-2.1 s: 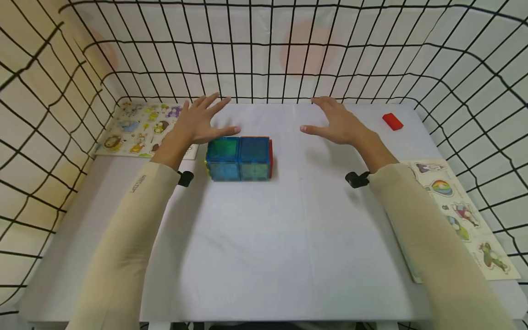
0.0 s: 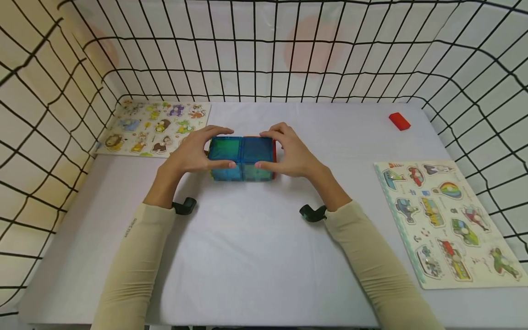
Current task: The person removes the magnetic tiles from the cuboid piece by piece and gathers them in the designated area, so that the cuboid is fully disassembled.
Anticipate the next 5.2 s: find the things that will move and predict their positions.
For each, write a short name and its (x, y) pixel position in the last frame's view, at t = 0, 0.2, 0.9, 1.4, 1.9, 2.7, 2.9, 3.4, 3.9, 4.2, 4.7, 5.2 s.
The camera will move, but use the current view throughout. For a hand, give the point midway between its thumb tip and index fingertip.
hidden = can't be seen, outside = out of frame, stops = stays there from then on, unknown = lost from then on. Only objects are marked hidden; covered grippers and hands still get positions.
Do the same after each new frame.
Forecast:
dark blue square magnetic tile: (258, 149) (259, 149) (258, 149) (259, 151) (260, 149) (274, 137) (283, 130) (295, 124) (294, 126) (292, 125) (290, 120) (290, 121)
right hand: (262, 150) (261, 150) (259, 151) (260, 153) (263, 150) (275, 138) (284, 133) (297, 124) (296, 128) (294, 127) (294, 124) (295, 122)

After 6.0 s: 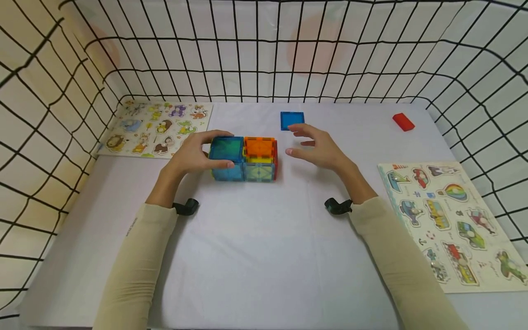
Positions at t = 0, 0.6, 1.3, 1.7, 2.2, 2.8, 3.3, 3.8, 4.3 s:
red square magnetic tile: (276, 159) (276, 159) (276, 159) (276, 159) (280, 160) (284, 156) (299, 144) (319, 131) (323, 128)
right hand: (291, 140) (288, 150) (279, 157) (278, 159) (280, 160) (283, 157) (299, 145) (320, 132) (325, 131)

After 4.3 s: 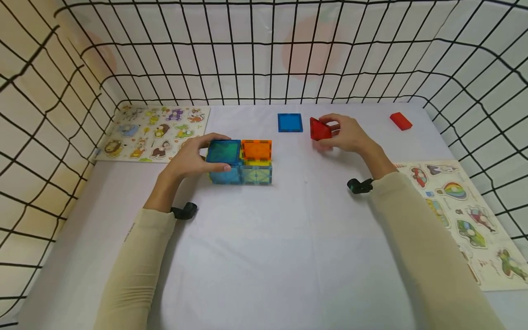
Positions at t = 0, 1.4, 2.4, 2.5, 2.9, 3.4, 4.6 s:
right hand: (323, 132) (322, 123) (302, 139) (298, 142) (284, 153) (276, 160) (258, 167)

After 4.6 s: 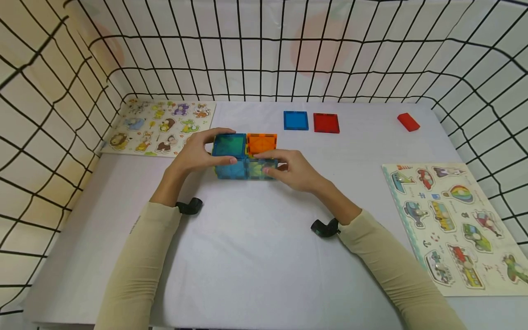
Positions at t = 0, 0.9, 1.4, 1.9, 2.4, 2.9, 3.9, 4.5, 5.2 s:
light blue translucent square magnetic tile: (262, 169) (263, 168) (267, 165) (286, 150) (311, 134) (350, 117) (355, 126) stops
right hand: (263, 165) (265, 162) (272, 157) (290, 142) (318, 127) (359, 112) (366, 125) (353, 115) (299, 130)

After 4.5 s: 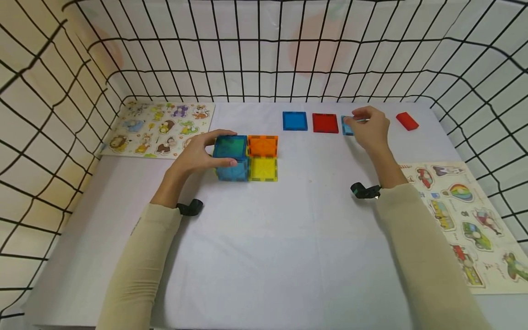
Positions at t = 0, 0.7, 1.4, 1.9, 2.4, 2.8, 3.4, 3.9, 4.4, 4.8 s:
orange square magnetic tile: (263, 146) (263, 146) (263, 146) (263, 146) (264, 148) (264, 149) (284, 135) (290, 141) stops
right hand: (352, 114) (298, 131) (284, 139) (277, 140) (272, 145) (274, 145) (293, 132) (299, 135) (300, 144) (301, 144)

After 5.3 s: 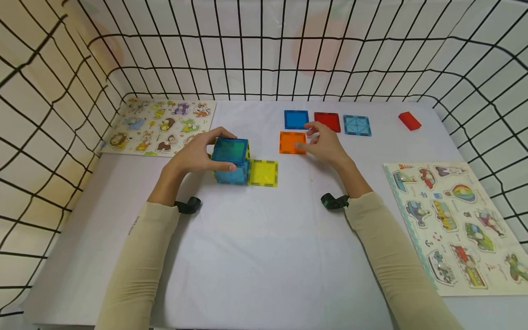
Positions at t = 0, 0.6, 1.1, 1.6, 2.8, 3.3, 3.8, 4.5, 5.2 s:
yellow square magnetic tile: (263, 173) (263, 173) (263, 173) (262, 172) (269, 172) (281, 164) (311, 149) (330, 144) (325, 146)
right hand: (304, 136) (280, 153) (270, 164) (264, 169) (267, 173) (279, 165) (309, 150) (330, 146) (326, 146)

